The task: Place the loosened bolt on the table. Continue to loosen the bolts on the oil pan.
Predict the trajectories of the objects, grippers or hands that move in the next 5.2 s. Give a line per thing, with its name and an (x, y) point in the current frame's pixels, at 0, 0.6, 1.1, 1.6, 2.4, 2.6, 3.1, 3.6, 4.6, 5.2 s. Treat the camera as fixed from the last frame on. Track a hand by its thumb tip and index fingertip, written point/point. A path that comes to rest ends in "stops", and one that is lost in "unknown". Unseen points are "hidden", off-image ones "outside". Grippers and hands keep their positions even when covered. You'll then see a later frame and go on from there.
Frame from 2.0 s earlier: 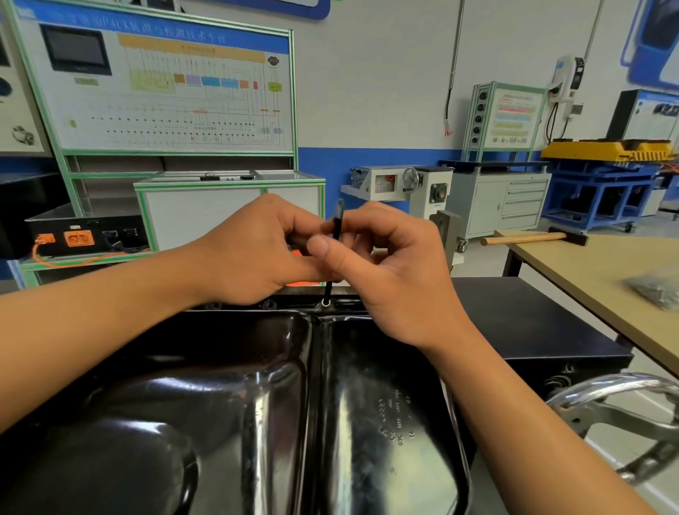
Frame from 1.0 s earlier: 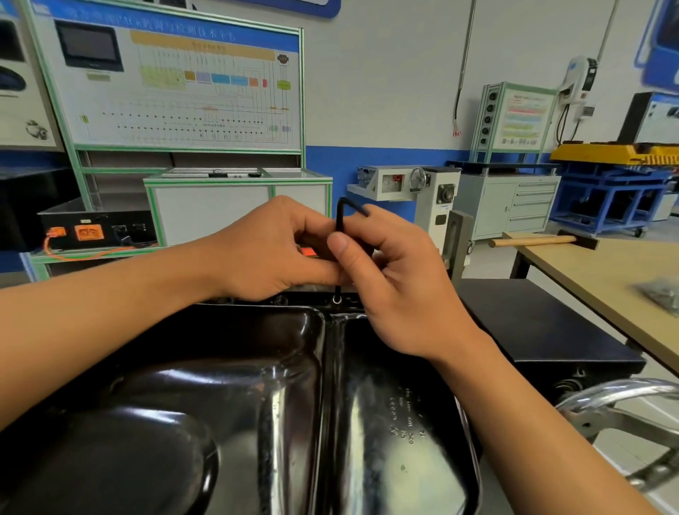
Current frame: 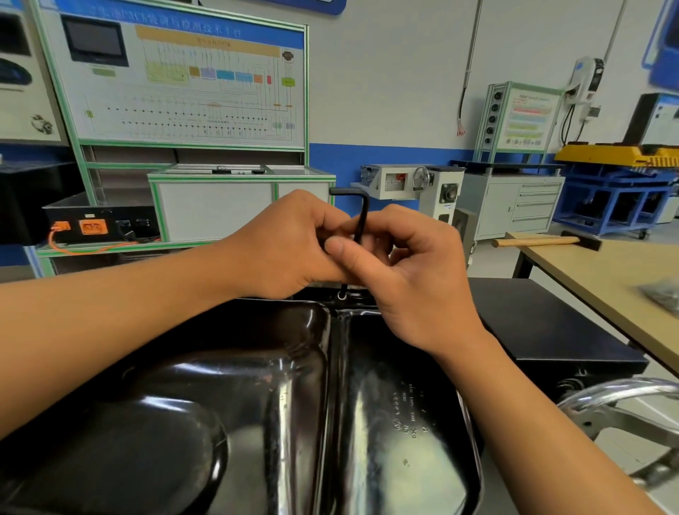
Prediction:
black L-shaped hex key: (358, 234) (342, 246) (354, 240) (370, 239) (368, 241) (355, 242) (361, 250) (403, 228) hidden outside
metal socket-head bolt: (343, 296) (338, 298) (337, 299) (342, 297) hidden hidden hidden (362, 292) outside hidden
left hand: (364, 283)/(353, 274) (340, 291)/(344, 287) (333, 290)/(350, 291) (329, 298)/(358, 291) (357, 294)/(349, 306) (354, 298)/(355, 298) (350, 300)/(354, 303) (353, 290)/(379, 270) outside outside
right hand: (329, 243)/(344, 242) (333, 238)/(330, 259) (351, 234)/(352, 258) (371, 225)/(363, 244) (344, 246)/(354, 237) (341, 244)/(339, 245) (340, 244)/(340, 255) (413, 201)/(387, 213) unknown

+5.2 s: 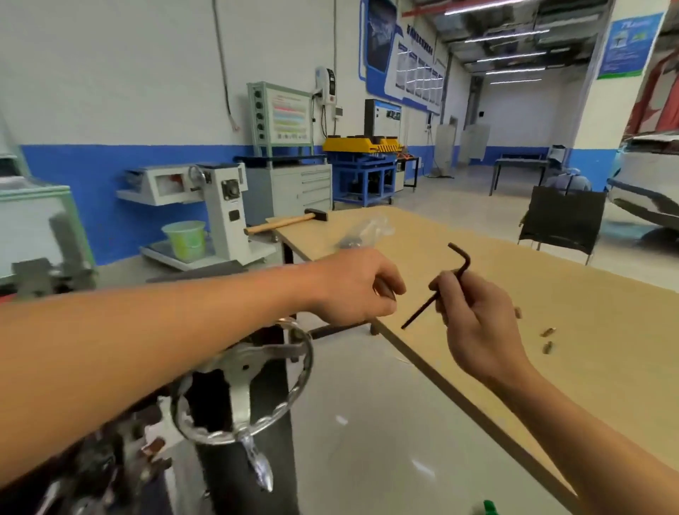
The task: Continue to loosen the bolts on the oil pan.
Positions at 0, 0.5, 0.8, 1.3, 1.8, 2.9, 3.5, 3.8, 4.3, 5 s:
black L-shaped hex key: (439, 292) outside outside outside outside outside outside outside outside outside
left hand: (398, 302)/(409, 289) outside outside outside outside outside outside outside outside outside
right hand: (440, 272)/(425, 295) outside outside outside outside outside outside outside outside outside

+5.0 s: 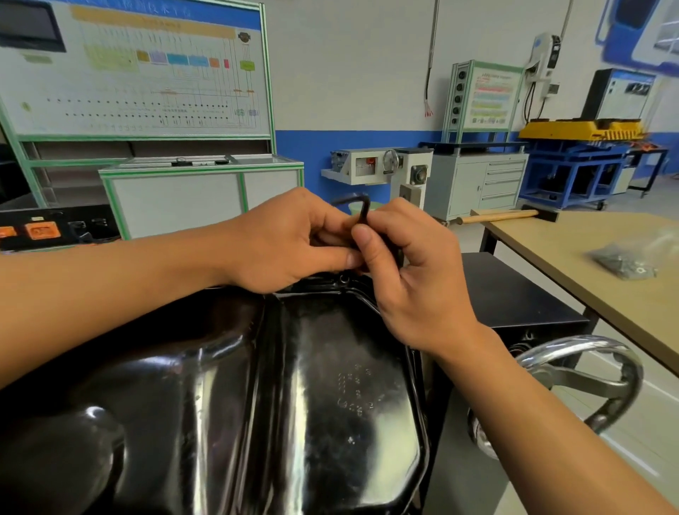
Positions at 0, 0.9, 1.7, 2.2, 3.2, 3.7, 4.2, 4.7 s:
black L-shaped hex key: (360, 225) (360, 226) (355, 220) (337, 214) (360, 224) (349, 221) (353, 235) (356, 232)
left hand: (370, 261)/(388, 264) (360, 260)/(370, 256) (374, 267)/(371, 263) (358, 266)/(348, 268) (362, 256)/(372, 249) (368, 260)/(379, 258) (379, 270)/(369, 264) (378, 268)/(373, 272)
right hand: (360, 228)/(350, 229) (357, 228)/(346, 220) (347, 232)/(344, 226) (329, 216)/(333, 224) (362, 218)/(345, 214) (351, 221)/(345, 230) (338, 228)/(346, 231) (346, 235)/(346, 222)

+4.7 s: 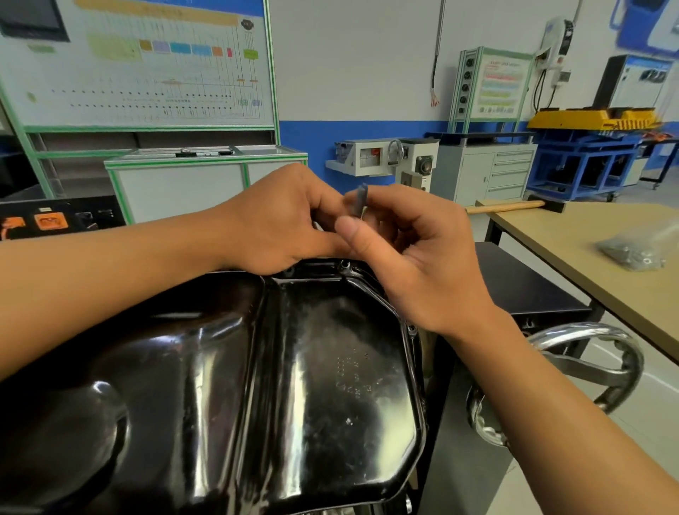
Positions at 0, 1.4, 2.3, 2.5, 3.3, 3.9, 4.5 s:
black L-shaped hex key: (355, 217) (356, 215) (369, 200) (367, 211) (361, 224) (358, 205) (354, 208)
left hand: (377, 253)/(371, 256) (372, 244)/(356, 235) (366, 239)/(387, 238) (372, 244)/(371, 243) (349, 268)/(342, 269) (353, 271)/(355, 269) (352, 269)/(343, 263)
right hand: (345, 220)/(345, 208) (344, 220)/(355, 224) (365, 204)/(360, 210) (352, 209)/(354, 207) (338, 214)/(345, 224) (339, 213)/(322, 212) (353, 208)/(339, 191)

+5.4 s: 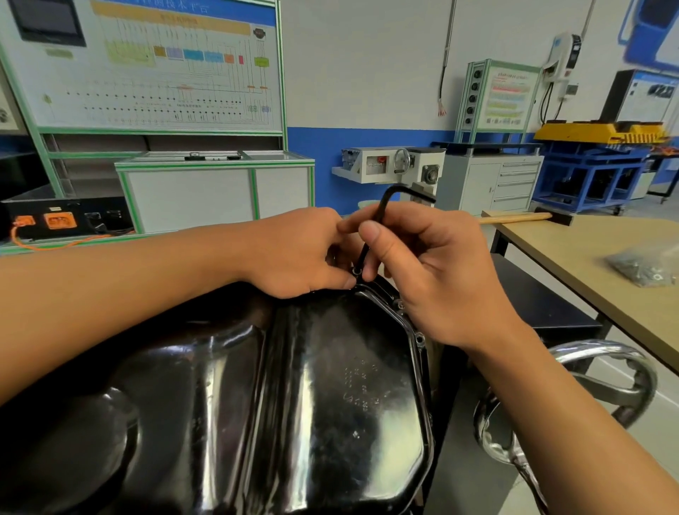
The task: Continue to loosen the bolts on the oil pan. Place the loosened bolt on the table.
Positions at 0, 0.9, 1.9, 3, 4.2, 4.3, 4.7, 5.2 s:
black L-shaped hex key: (376, 222) (406, 203) outside outside (442, 263) (437, 274) (436, 279) (450, 271)
metal socket-head bolt: (356, 272) (360, 257) outside hidden hidden hidden hidden hidden
left hand: (359, 278)/(360, 278) (375, 266)/(364, 266) outside outside (431, 284)/(445, 287) (424, 292)/(438, 297) (429, 294)/(436, 301) (440, 290)/(444, 305)
right hand: (366, 227)/(348, 228) (374, 210)/(372, 216) outside outside (456, 234)/(446, 257) (446, 247)/(435, 271) (448, 256)/(434, 273) (444, 262)/(452, 238)

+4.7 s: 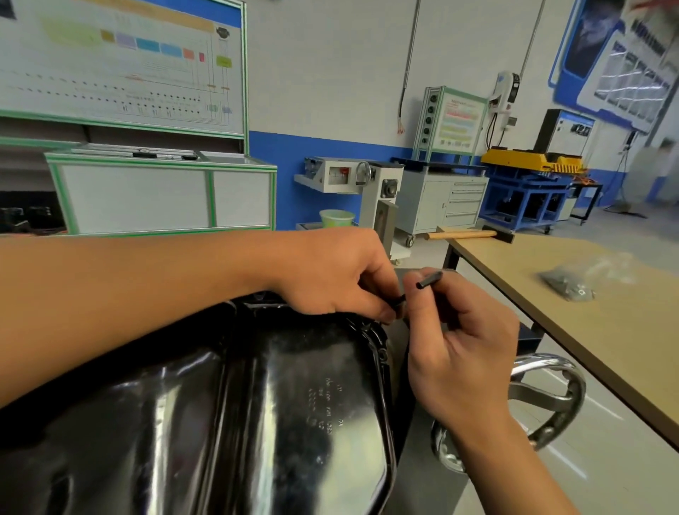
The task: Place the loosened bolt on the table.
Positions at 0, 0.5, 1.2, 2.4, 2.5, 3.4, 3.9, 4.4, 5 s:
black L-shaped hex key: (401, 298) (416, 292) (413, 318) (410, 300) (414, 295) (412, 289) (404, 294) (412, 291) (416, 291)
left hand: (394, 313)/(400, 318) (405, 309)/(409, 324) (409, 341)/(425, 333) (409, 314)/(401, 305) (404, 312)/(406, 302) (403, 313)/(399, 306) (405, 312)/(413, 314) (409, 311)/(422, 308) (412, 315)/(407, 310)
right hand: (413, 277)/(400, 293) (411, 285)/(418, 260) (414, 283)/(415, 329) (408, 289)/(410, 296) (410, 289)/(405, 300) (405, 287)/(405, 305) (404, 291)/(399, 285) (410, 286)/(405, 290) (413, 283)/(412, 293)

